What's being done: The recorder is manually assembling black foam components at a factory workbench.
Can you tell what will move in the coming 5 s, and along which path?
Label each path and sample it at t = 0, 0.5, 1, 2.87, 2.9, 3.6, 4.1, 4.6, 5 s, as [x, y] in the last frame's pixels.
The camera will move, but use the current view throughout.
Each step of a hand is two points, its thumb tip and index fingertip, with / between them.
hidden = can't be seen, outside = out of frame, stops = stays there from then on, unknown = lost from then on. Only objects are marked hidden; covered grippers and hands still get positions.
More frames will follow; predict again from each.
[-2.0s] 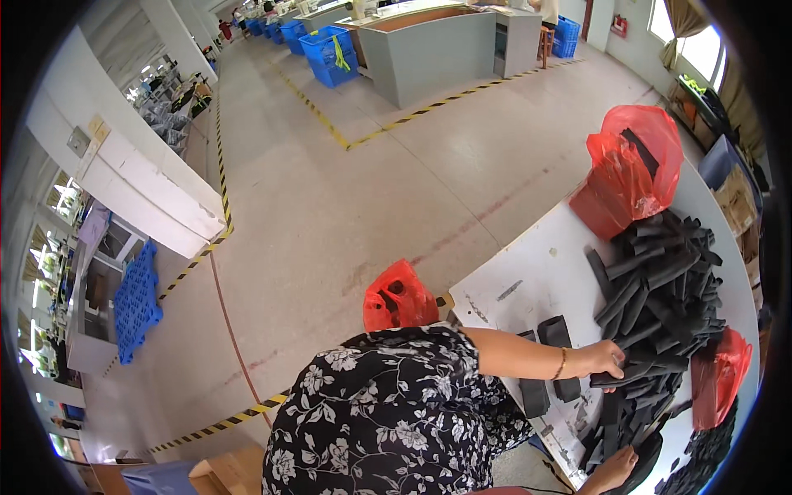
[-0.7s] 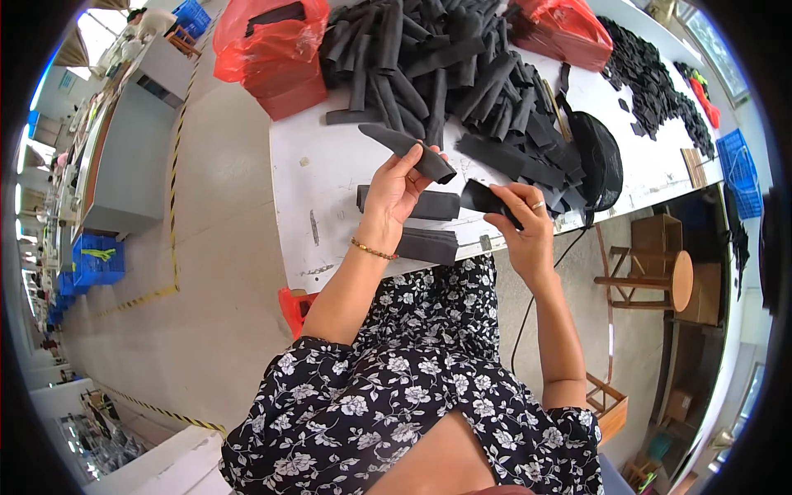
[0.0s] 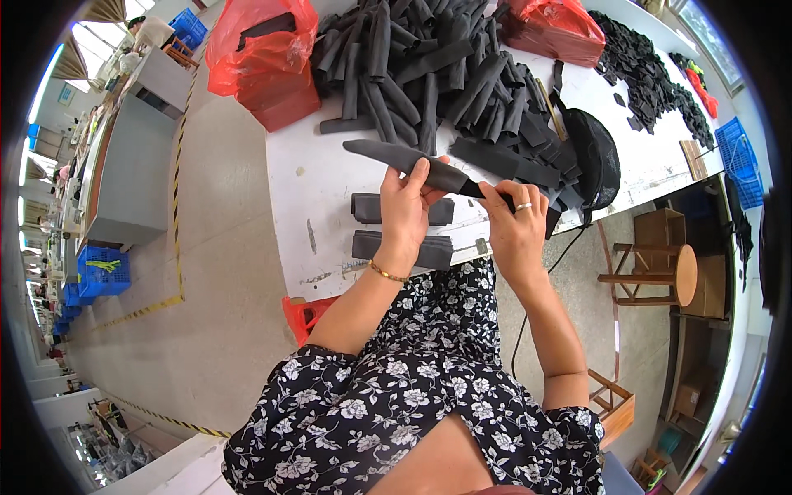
dark gray fabric sleeve: [406, 162] [386, 165] [385, 169] [421, 180] [421, 180] [426, 179] [387, 162] [419, 171] [404, 216]
flat black insert strip: [495, 196] [470, 202] [463, 200] hidden hidden hidden hidden hidden hidden
left hand: [425, 159]/[426, 158] [441, 163]/[448, 146] [432, 161]/[452, 159] [372, 163]/[380, 158] [373, 164]/[380, 159] [385, 163]/[391, 159] [335, 160]/[339, 158] [369, 161]/[374, 160] [354, 207]/[353, 208]
right hand: [485, 204]/[485, 186] [462, 214]/[473, 178] [470, 223]/[477, 208] [489, 220]/[481, 209] [489, 220]/[481, 210] [488, 216]/[484, 204] [509, 168]/[518, 149] [477, 174]/[475, 176] [458, 226]/[459, 233]

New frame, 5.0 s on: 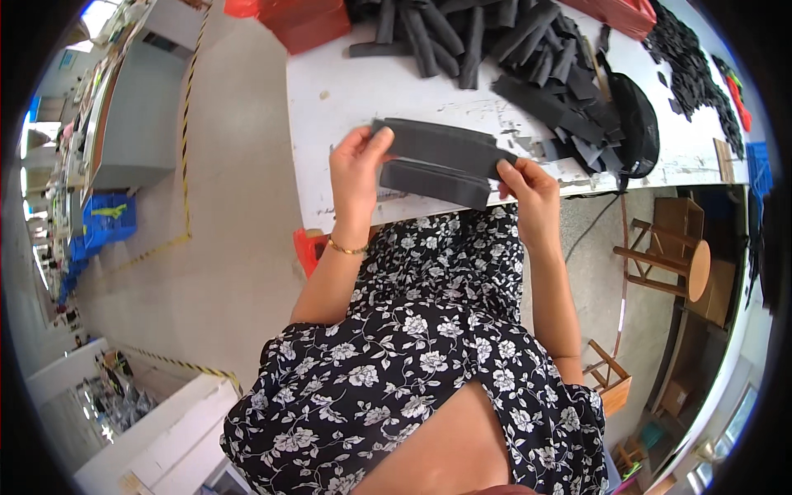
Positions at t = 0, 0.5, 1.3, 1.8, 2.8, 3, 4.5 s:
dark gray fabric sleeve: [443, 148] [437, 183] stops
dark gray fabric sleeve: [380, 49] [380, 49] [389, 60] [411, 64] [468, 77] [467, 77] [439, 76]
flat black insert strip: [544, 108] [544, 108] [557, 116] [547, 80] [545, 129] [535, 118] [511, 133]
left hand: [388, 133]/[386, 135] [398, 171]/[375, 159] [381, 65]/[378, 63] [403, 73]/[421, 74] [460, 72]/[475, 70] [467, 75]/[481, 74] [495, 96]/[521, 101]
right hand: [500, 165]/[500, 173] [478, 193]/[495, 178] [529, 128]/[529, 118] [552, 107]/[559, 94] [548, 152]/[550, 123] [550, 142]/[547, 116] [504, 150]/[511, 135]

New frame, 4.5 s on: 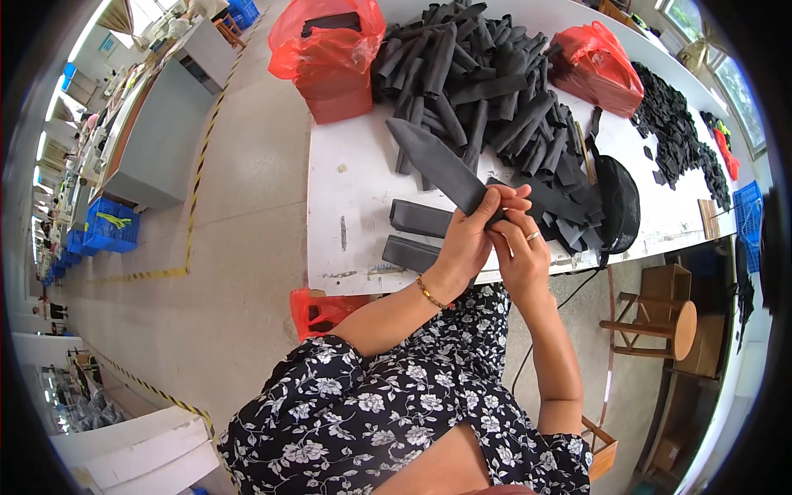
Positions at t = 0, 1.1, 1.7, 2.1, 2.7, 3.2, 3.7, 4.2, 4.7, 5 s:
dark gray fabric sleeve: [445, 170] [414, 180] [475, 172] [474, 197] [422, 216] [445, 220] stops
dark gray fabric sleeve: [412, 124] [412, 124] [412, 124] [412, 124] [412, 124] [403, 137] [417, 154] [453, 176] [438, 174] [448, 178]
flat black insert strip: [514, 197] [514, 197] [514, 197] [514, 197] [514, 197] [506, 195] [521, 169] [516, 184] [503, 222] [497, 211]
left hand: [489, 188]/[510, 192] [461, 184]/[486, 184] [455, 173]/[486, 168] [396, 175]/[411, 170] [405, 203]/[395, 203] [399, 139]/[398, 144] [412, 155]/[419, 157] [447, 170]/[457, 174] [447, 168]/[456, 168] [457, 173]/[462, 174]
right hand: [493, 235]/[500, 222] [496, 233]/[500, 226] [513, 211]/[510, 208] [500, 229]/[511, 226] [475, 219]/[485, 221] [508, 207]/[513, 193] [523, 179]/[527, 175] [502, 219]/[514, 208] [507, 239]/[512, 213] [516, 226]/[512, 213]

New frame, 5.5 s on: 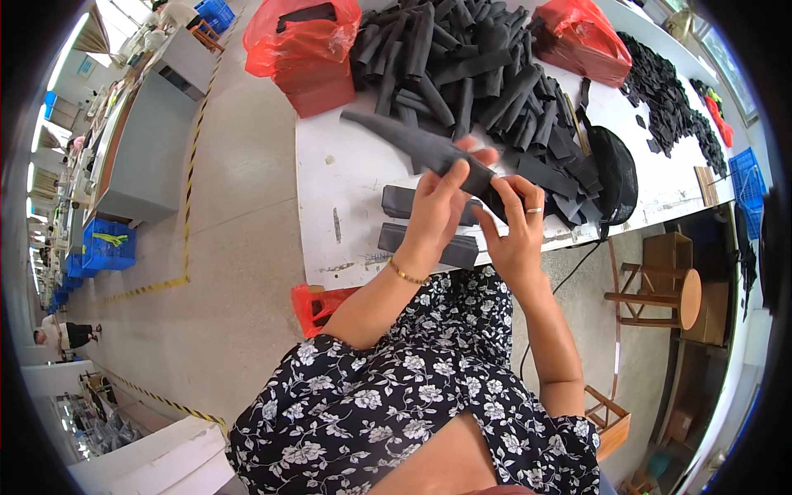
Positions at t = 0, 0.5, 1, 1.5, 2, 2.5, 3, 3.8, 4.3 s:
dark gray fabric sleeve: [415, 145] [416, 138] [406, 154] [417, 176] [414, 176] [428, 173] [416, 169] [393, 161] [404, 164]
flat black insert strip: [490, 192] [483, 207] [478, 204] hidden hidden hidden hidden hidden hidden
left hand: [459, 159]/[462, 143] [461, 147]/[475, 156] [453, 162]/[474, 168] [432, 158]/[459, 154] [430, 163]/[462, 157] [393, 156]/[403, 153] [409, 150]/[436, 148] [348, 147]/[369, 141] [377, 144]/[390, 144]
right hand: [484, 211]/[495, 181] [484, 232]/[496, 215] [480, 225]/[485, 210] [495, 221]/[495, 211] [489, 219]/[487, 209] [499, 222]/[497, 216] [485, 217]/[486, 207] [504, 182]/[504, 189] [486, 174]/[482, 172]

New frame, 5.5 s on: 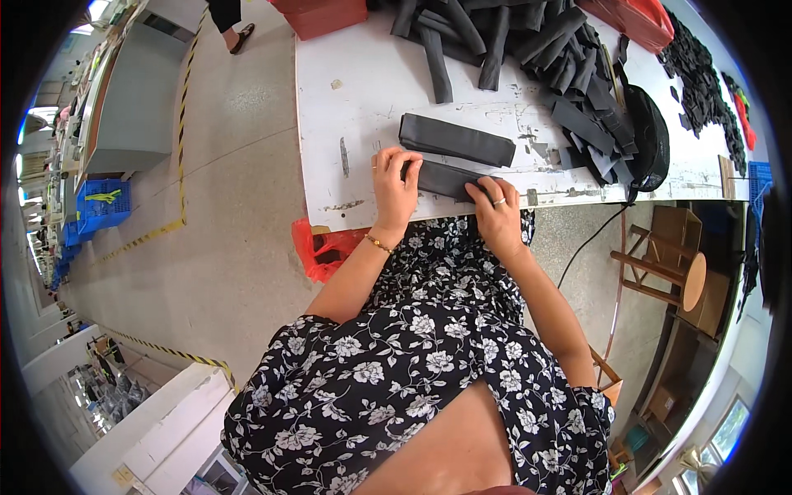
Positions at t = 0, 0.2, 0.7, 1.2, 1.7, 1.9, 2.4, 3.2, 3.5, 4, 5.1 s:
dark gray fabric sleeve: [437, 66] [437, 66] [433, 64] [495, 83] [470, 90] [465, 86] [468, 92] [450, 95] [457, 104] [431, 98] [438, 99]
flat black insert strip: [575, 125] [575, 125] [557, 118] [517, 102] [548, 123] [545, 147] [529, 147] [545, 147] [545, 152] [516, 156] hidden
left hand: [418, 163]/[416, 161] [417, 160]/[414, 159] [436, 68]/[421, 75] [468, 94]/[477, 92] [461, 95]/[471, 79] [461, 94]/[465, 78] [466, 95]/[472, 83] [497, 118]/[460, 67] [512, 126]/[479, 70] [500, 107]/[528, 112] [485, 100]/[514, 92]
right hand: [481, 204]/[472, 186] [484, 204]/[475, 186] [567, 144]/[570, 136] [527, 124]/[522, 107] [530, 153]/[545, 140] [537, 170]/[549, 134] [536, 161]/[537, 144] [534, 154]/[548, 127] [522, 156]/[535, 126] [508, 167]/[519, 151] [518, 159]/[526, 148]

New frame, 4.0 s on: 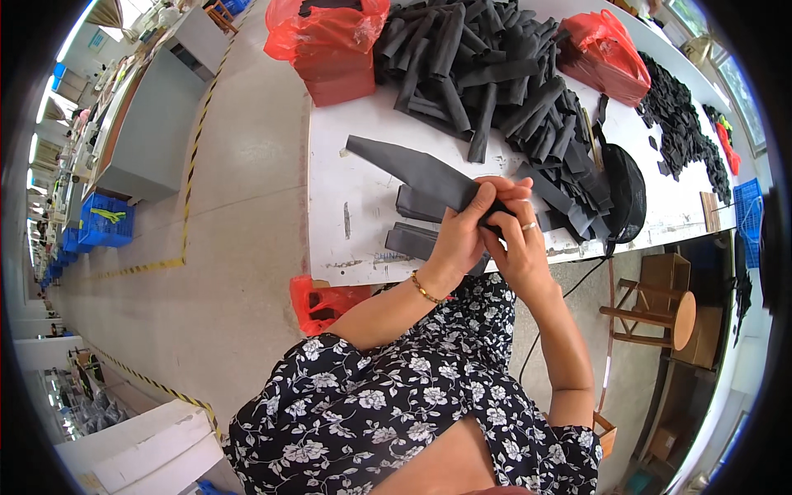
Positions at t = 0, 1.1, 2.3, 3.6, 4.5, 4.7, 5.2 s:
dark gray fabric sleeve: [424, 174] [437, 176] [444, 188] [455, 194] [459, 211] stops
dark gray fabric sleeve: [483, 123] [483, 123] [483, 123] [483, 123] [477, 117] [474, 141] [437, 166]
flat black insert strip: hidden hidden hidden hidden [551, 184] [489, 171] [510, 215]
left hand: [481, 180]/[506, 183] [469, 174]/[494, 166] [413, 177]/[417, 175] [408, 166]/[412, 164] [479, 131]/[479, 137] [471, 152]/[482, 160] [446, 166]/[456, 160]
right hand: [490, 232]/[498, 216] [498, 224]/[503, 214] [495, 225]/[508, 214] [504, 203]/[503, 204] [554, 196]/[554, 175] [510, 193]/[505, 163] [501, 234]/[519, 210]

